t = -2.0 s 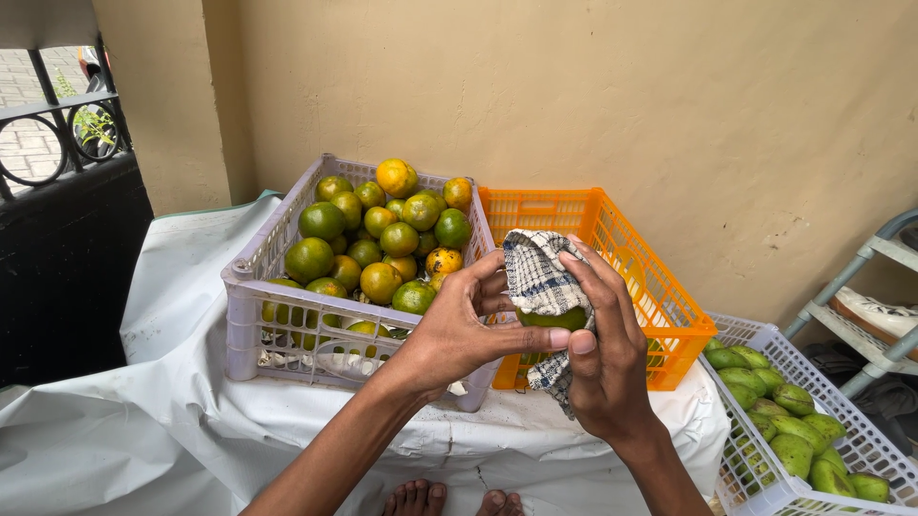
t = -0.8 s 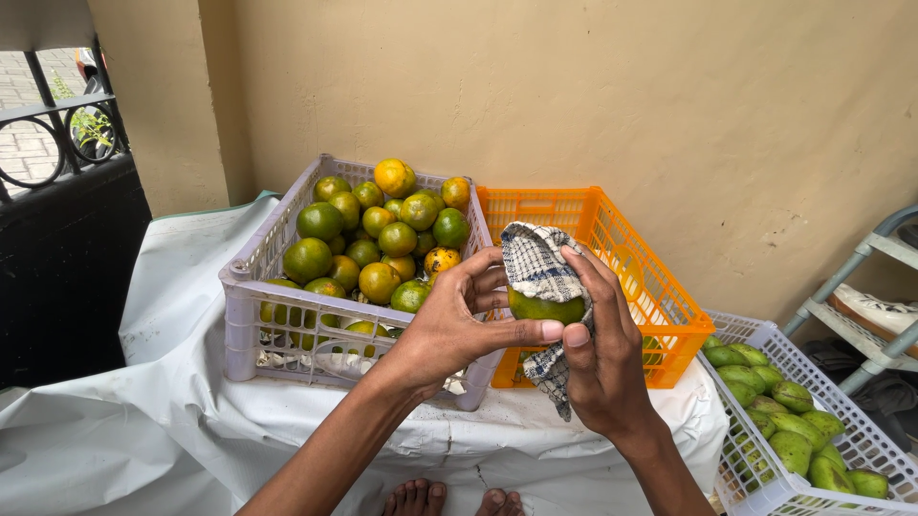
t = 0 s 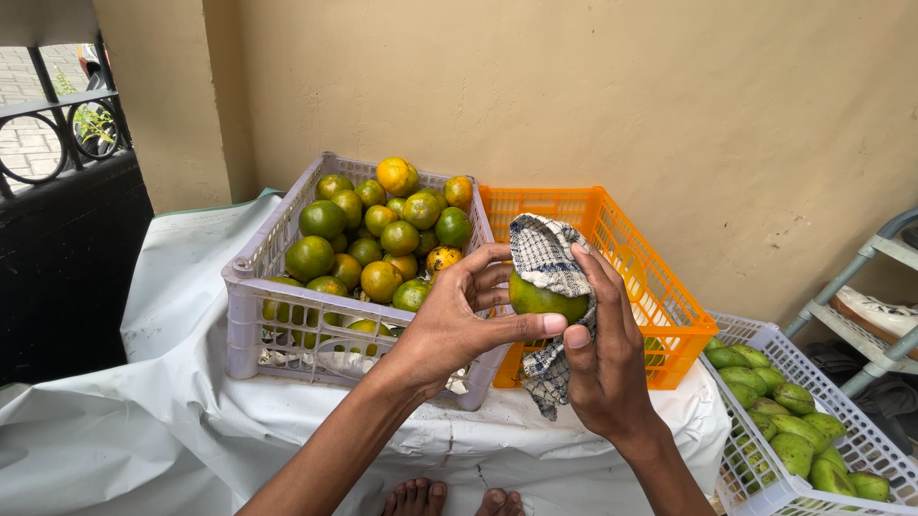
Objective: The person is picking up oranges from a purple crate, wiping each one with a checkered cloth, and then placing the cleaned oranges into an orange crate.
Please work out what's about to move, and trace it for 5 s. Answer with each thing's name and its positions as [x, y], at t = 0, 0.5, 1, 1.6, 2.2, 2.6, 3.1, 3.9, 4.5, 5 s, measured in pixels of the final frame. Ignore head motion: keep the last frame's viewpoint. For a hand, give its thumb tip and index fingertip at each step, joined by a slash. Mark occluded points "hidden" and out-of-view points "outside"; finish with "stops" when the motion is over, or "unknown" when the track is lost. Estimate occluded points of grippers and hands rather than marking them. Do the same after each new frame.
checkered cloth: [548, 262] [549, 262] [548, 263] [547, 276] [561, 293] [540, 282] [542, 294] [561, 295] [566, 297] [567, 311]
green orange: [546, 297] [548, 297] [547, 297] [552, 312] [542, 274] [546, 297] [551, 322] [562, 345] [565, 312] [560, 299]
left hand: [549, 333]/[537, 264] [549, 332]/[539, 262] [548, 333]/[537, 264] [561, 353]/[560, 283] [548, 319]/[533, 238] [537, 329]/[525, 246] [555, 359]/[541, 307] [558, 391]/[546, 317] [559, 363]/[559, 287] [554, 347]/[539, 265]
right hand: [577, 325]/[577, 255] [577, 328]/[577, 256] [576, 330]/[577, 258] [575, 337]/[573, 265] [601, 331]/[590, 253] [574, 353]/[554, 265] [569, 349]/[544, 273] [624, 328]/[554, 270] [632, 317]/[576, 257] [629, 323]/[589, 257]

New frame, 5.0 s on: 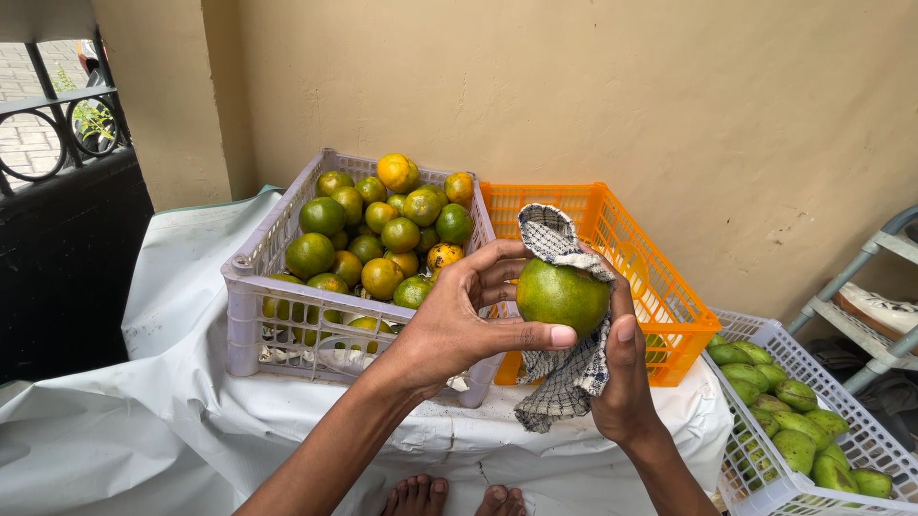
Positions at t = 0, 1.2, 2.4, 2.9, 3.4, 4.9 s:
checkered cloth: [568, 308] [562, 317] [556, 295] [555, 281] [551, 278] [565, 278]
green orange: [561, 297] [558, 300] [531, 270] [556, 311] [541, 289] [562, 307]
left hand: [555, 344]/[539, 262] [555, 346]/[541, 270] [549, 315]/[530, 232] [560, 357]/[540, 271] [556, 336]/[541, 253] [566, 348]/[539, 272]
right hand: [630, 321]/[590, 254] [603, 321]/[582, 261] [597, 337]/[583, 261] [600, 340]/[567, 266] [597, 336]/[575, 259] [615, 334]/[579, 251]

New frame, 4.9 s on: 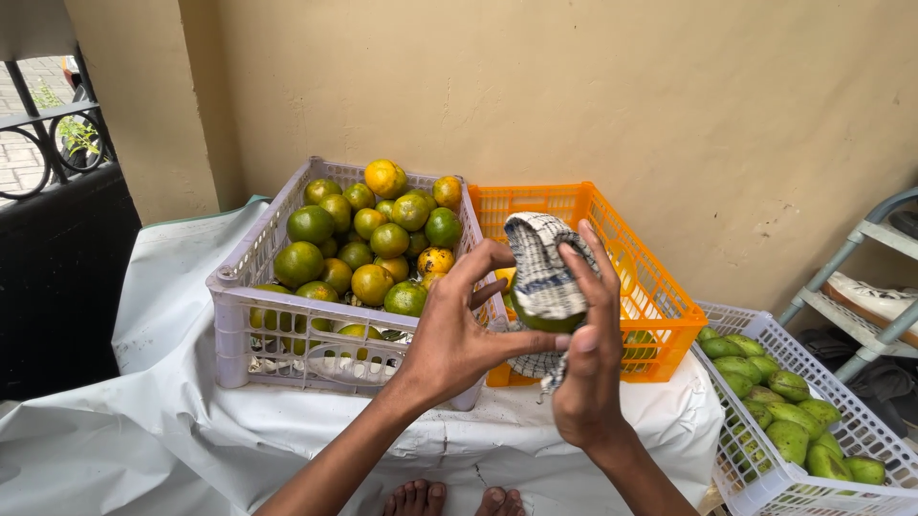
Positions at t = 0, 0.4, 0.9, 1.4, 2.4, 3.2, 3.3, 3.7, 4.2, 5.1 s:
checkered cloth: [545, 275] [551, 347] [543, 364] [534, 320] [515, 270] [637, 282] [702, 271] [714, 265] [707, 259] [704, 266]
green orange: [546, 304] [559, 288] [539, 278] [501, 261] hidden [499, 250] [512, 248] [576, 284] [587, 282] [591, 283]
left hand: [551, 344]/[523, 270] [564, 352]/[544, 252] [565, 336]/[543, 234] [545, 313]/[513, 230] [524, 335]/[516, 278] [510, 296]/[488, 217] [515, 293]/[495, 220] [567, 316]/[571, 260] [598, 302]/[584, 267] [400, 264]/[399, 241]
right hand: [595, 329]/[560, 248] [642, 280]/[569, 255] [606, 283]/[570, 254] [600, 302]/[558, 276] [522, 342]/[499, 266] [727, 285]/[697, 215] [794, 305]/[792, 219] [782, 319]/[786, 222] [778, 332]/[785, 223] [759, 340]/[767, 232]

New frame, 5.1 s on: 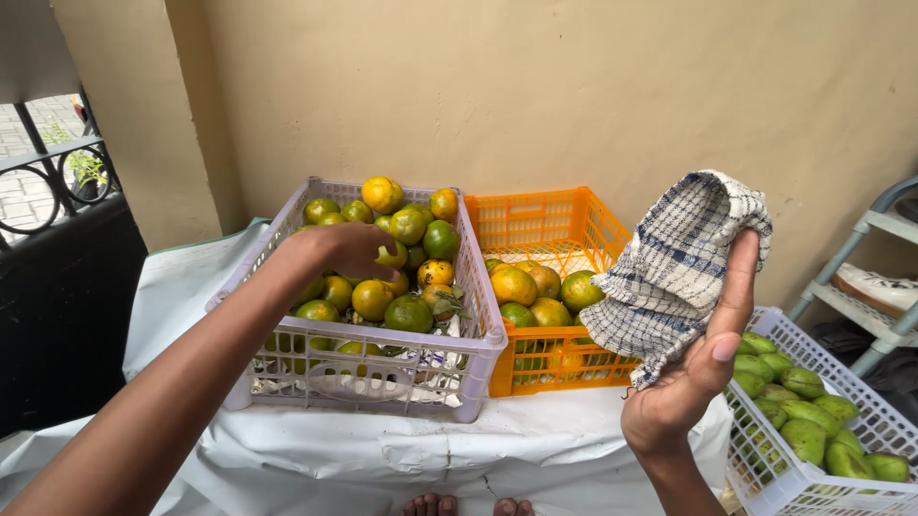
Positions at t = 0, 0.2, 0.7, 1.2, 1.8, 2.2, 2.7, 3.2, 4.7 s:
checkered cloth: [677, 272] [663, 276] [640, 278] [639, 280] [631, 279] [611, 279] [568, 290] [580, 277] [528, 292]
green orange: [409, 315] [409, 315] [390, 317] [400, 318] [427, 265] [527, 230] [524, 308] [506, 334] [467, 337]
left hand: [391, 279]/[390, 255] [389, 304]/[381, 276] [415, 338]/[399, 305] [398, 332]/[401, 307] [428, 281]/[424, 243] [513, 234]/[513, 215] [537, 327]/[538, 285] [542, 362]/[532, 291] [533, 357]/[506, 269]
right hand: [731, 347]/[739, 235] [716, 345]/[725, 234] [693, 347]/[704, 235] [693, 351]/[695, 235] [670, 347]/[689, 245] [642, 323]/[659, 241] [627, 309]/[577, 249] [601, 331]/[611, 257] [568, 324]/[548, 258]

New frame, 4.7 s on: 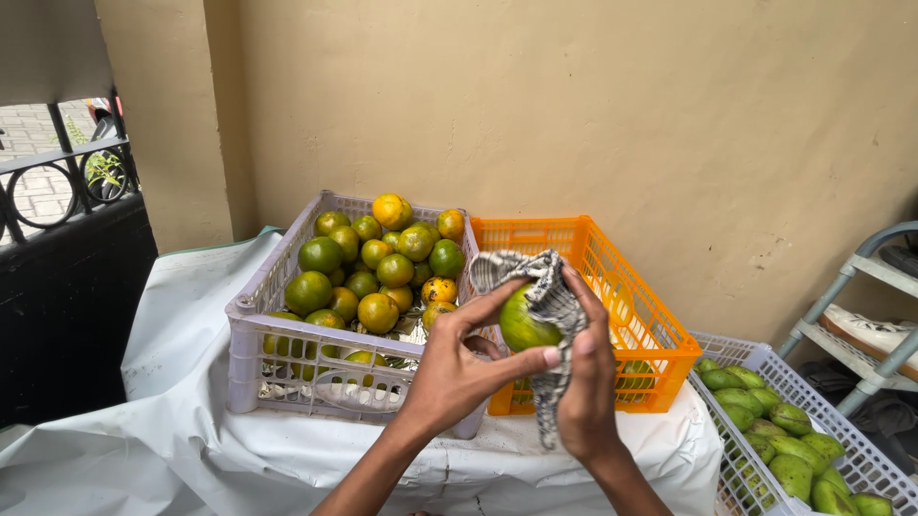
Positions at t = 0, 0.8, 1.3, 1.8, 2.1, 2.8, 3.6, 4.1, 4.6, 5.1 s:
checkered cloth: [548, 304] [543, 294] [545, 284] [573, 306] [536, 297] [515, 305] [527, 314] [532, 302] [552, 298] [554, 300]
green orange: [531, 321] [548, 345] [531, 311] [547, 318] [523, 326] [509, 345] [527, 356] [526, 342] [520, 299] [541, 331]
left hand: [552, 364]/[527, 283] [559, 396]/[545, 307] [542, 338]/[509, 282] [559, 360]/[517, 281] [524, 371]/[513, 297] [513, 377]/[517, 322] [528, 395]/[523, 342] [539, 383]/[524, 301] [540, 339]/[519, 277] [538, 367]/[517, 297]
right hand: [585, 335]/[567, 274] [584, 327]/[551, 288] [574, 326]/[571, 275] [605, 326]/[583, 289] [557, 334]/[551, 281] [529, 340]/[521, 289] [542, 333]/[530, 288] [556, 335]/[546, 289] [573, 327]/[568, 274] [601, 319]/[567, 273]

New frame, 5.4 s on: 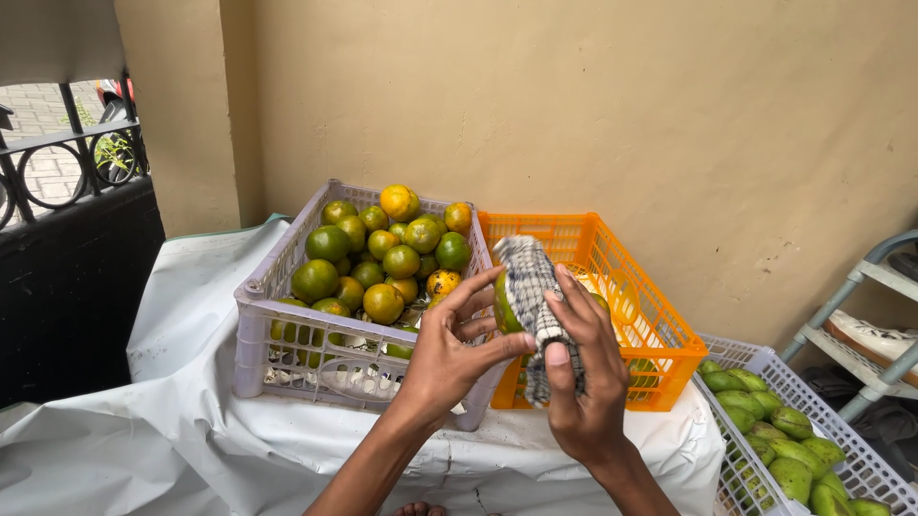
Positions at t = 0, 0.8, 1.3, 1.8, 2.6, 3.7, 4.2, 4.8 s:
checkered cloth: [536, 301] [537, 331] [557, 330] [547, 316] [572, 352] [555, 316] [539, 318] [559, 320]
green orange: [511, 304] [529, 360] [549, 361] [526, 327] [544, 349] [530, 332] [512, 314] [524, 304]
left hand: [531, 353]/[507, 272] [539, 401]/[533, 352] [553, 413]/[547, 328] [535, 373]/[515, 291] [537, 399]/[543, 310] [534, 385]/[538, 294] [527, 355]/[508, 288] [540, 348]/[520, 275]
right hand: [551, 349]/[545, 301] [566, 337]/[533, 295] [589, 310]/[535, 302] [585, 345]/[567, 281] [596, 322]/[553, 299] [572, 348]/[562, 283] [553, 337]/[552, 281] [571, 331]/[568, 275]

